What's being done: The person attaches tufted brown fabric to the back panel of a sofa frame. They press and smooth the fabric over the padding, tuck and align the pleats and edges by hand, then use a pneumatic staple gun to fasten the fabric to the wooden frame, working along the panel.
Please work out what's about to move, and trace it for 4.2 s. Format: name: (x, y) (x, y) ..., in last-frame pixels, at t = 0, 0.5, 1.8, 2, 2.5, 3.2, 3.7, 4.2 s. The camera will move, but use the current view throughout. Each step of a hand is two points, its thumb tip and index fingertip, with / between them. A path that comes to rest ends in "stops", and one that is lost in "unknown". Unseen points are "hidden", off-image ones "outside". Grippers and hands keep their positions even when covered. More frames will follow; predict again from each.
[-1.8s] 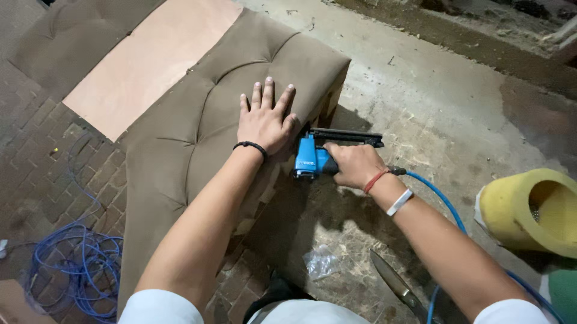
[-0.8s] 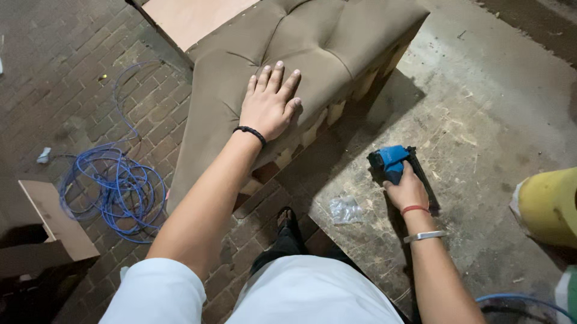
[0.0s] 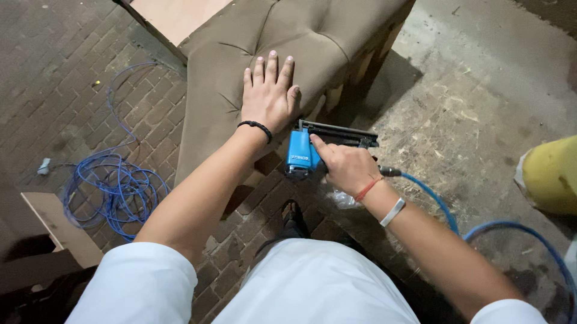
blue pneumatic staple gun: (323, 150) (315, 156) (340, 167) (334, 179) (281, 178) (270, 205) (239, 226) (237, 225)
left hand: (295, 88)/(287, 58) (288, 87)/(281, 58) (282, 81)/(281, 58) (259, 116)/(259, 88) (235, 130)/(223, 104) (197, 160)/(197, 133) (196, 159)/(198, 134) (192, 161)/(193, 136)
right hand: (327, 172)/(313, 135) (317, 171)/(316, 143) (325, 175)/(326, 164) (316, 195)/(319, 185) (281, 216)/(260, 172) (242, 245)/(243, 211) (212, 268)/(198, 229) (203, 266)/(198, 226)

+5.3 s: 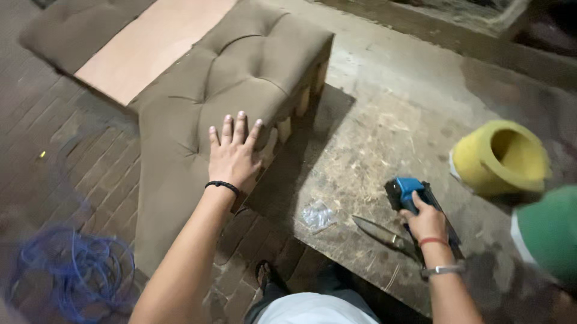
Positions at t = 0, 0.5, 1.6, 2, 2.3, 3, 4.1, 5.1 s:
blue pneumatic staple gun: (417, 205) (408, 194) stops
sofa frame panel with tufted brown fabric: (185, 72) (185, 72) (185, 72) (185, 72) (185, 72) (191, 67) (196, 107) (191, 101)
left hand: (262, 158)/(258, 120) (232, 150)/(211, 122) (213, 69)/(197, 46) (232, 52)/(225, 30) (240, 34)/(236, 16) (245, 40)/(238, 17) (249, 120)/(241, 125) (248, 117)/(240, 123)
right hand: (399, 212)/(412, 192) (303, 155)/(304, 134) (226, 69)/(228, 53) (235, 51)/(242, 28) (246, 35)/(255, 15) (257, 18)/(285, 3) (258, 110)/(253, 105) (256, 108)/(249, 104)

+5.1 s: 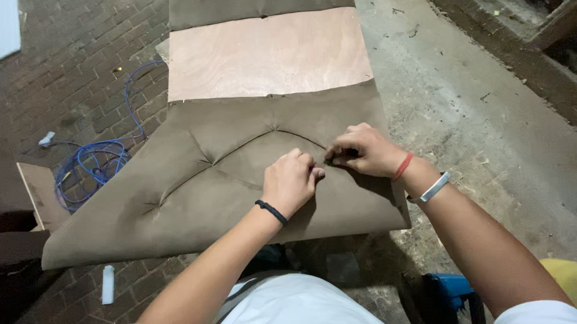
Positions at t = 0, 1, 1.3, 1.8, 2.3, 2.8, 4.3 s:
sofa frame panel with tufted brown fabric: (266, 103) (266, 100) (267, 102) (275, 105) (274, 113) (269, 111) (267, 111)
left hand: (322, 170)/(310, 171) (316, 168)/(311, 169) (295, 181)/(287, 180) (207, 168)/(209, 161) (205, 176)/(212, 173) (203, 184)/(204, 179) (203, 182)/(204, 178)
right hand: (336, 164)/(330, 156) (339, 158)/(333, 148) (343, 155)/(323, 142) (327, 155)/(324, 147) (234, 197)/(245, 181) (212, 178)/(214, 169) (248, 201)/(250, 195)

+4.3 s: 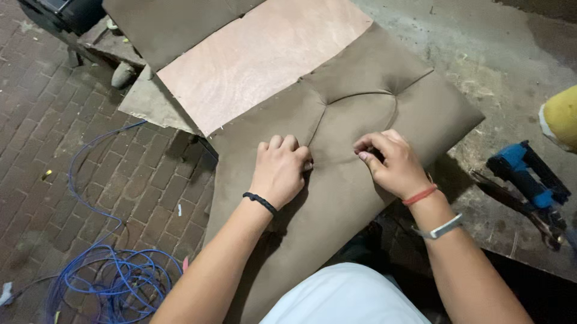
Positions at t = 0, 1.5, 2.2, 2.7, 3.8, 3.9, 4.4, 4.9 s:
sofa frame panel with tufted brown fabric: (298, 90) (317, 73) (302, 77) (306, 74) (330, 76) (327, 83) (313, 134) (284, 201)
left hand: (305, 166)/(303, 163) (371, 146)/(326, 109) (409, 58)/(394, 38) (416, 38)/(394, 24) (433, 171)/(419, 143) (429, 182)/(417, 154) (372, 271)/(370, 251) (209, 322)/(175, 314)
right hand: (360, 153)/(359, 147) (397, 114)/(414, 73) (408, 83)/(413, 45) (413, 66)/(413, 31) (403, 55)/(418, 49) (404, 63)/(421, 57) (405, 144)/(441, 114) (359, 291)/(387, 239)

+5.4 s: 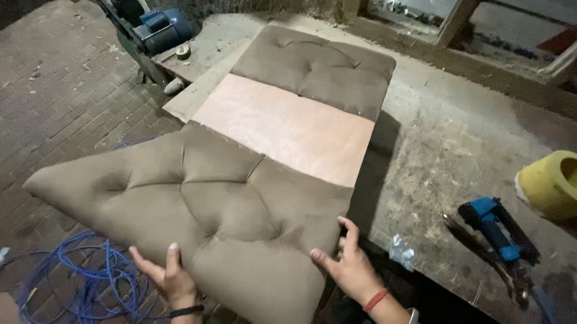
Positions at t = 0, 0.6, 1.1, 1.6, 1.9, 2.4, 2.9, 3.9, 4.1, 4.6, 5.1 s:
sofa frame panel with tufted brown fabric: (266, 151) (261, 153) (317, 149) (328, 120) (330, 103) (333, 107) (329, 109) (334, 110) (331, 103) stops
left hand: (173, 248)/(133, 247) (165, 251)/(152, 254) (200, 208)/(188, 205) (219, 110)/(199, 121) (303, 124)/(288, 105) (331, 150)/(321, 124) (363, 177)/(345, 144) (375, 170)/(355, 143) (382, 160)/(361, 135) (354, 86)/(338, 70) (314, 70)/(307, 69)
right hand: (318, 246)/(344, 219) (344, 168)/(337, 170) (396, 190)/(386, 186) (380, 155)/(369, 154) (370, 137)/(360, 140) (368, 142)/(356, 156) (486, 209)/(441, 192) (499, 175)/(458, 168) (486, 177)/(447, 171) (457, 108)/(423, 110) (333, 104)/(339, 94)

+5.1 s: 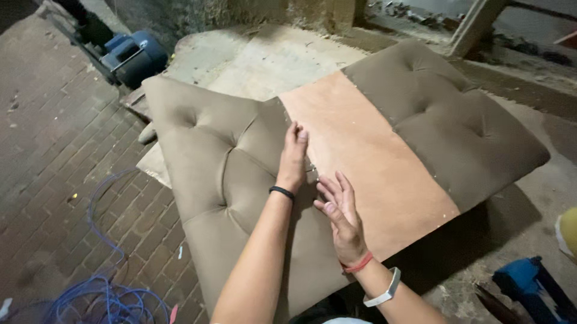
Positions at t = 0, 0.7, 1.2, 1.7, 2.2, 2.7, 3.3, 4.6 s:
left hand: (303, 133)/(295, 122) (298, 186)/(287, 168) (290, 242)/(281, 221) (237, 165)/(218, 169) (229, 160)/(226, 163) (216, 171)/(210, 150) (246, 180)/(229, 150) (217, 229)/(219, 219)
right hand: (332, 203)/(338, 172) (356, 199)/(351, 174) (336, 195)/(334, 170) (251, 176)/(263, 148) (233, 147)/(256, 124) (243, 158)/(250, 147) (407, 214)/(364, 189) (337, 220)/(336, 204)

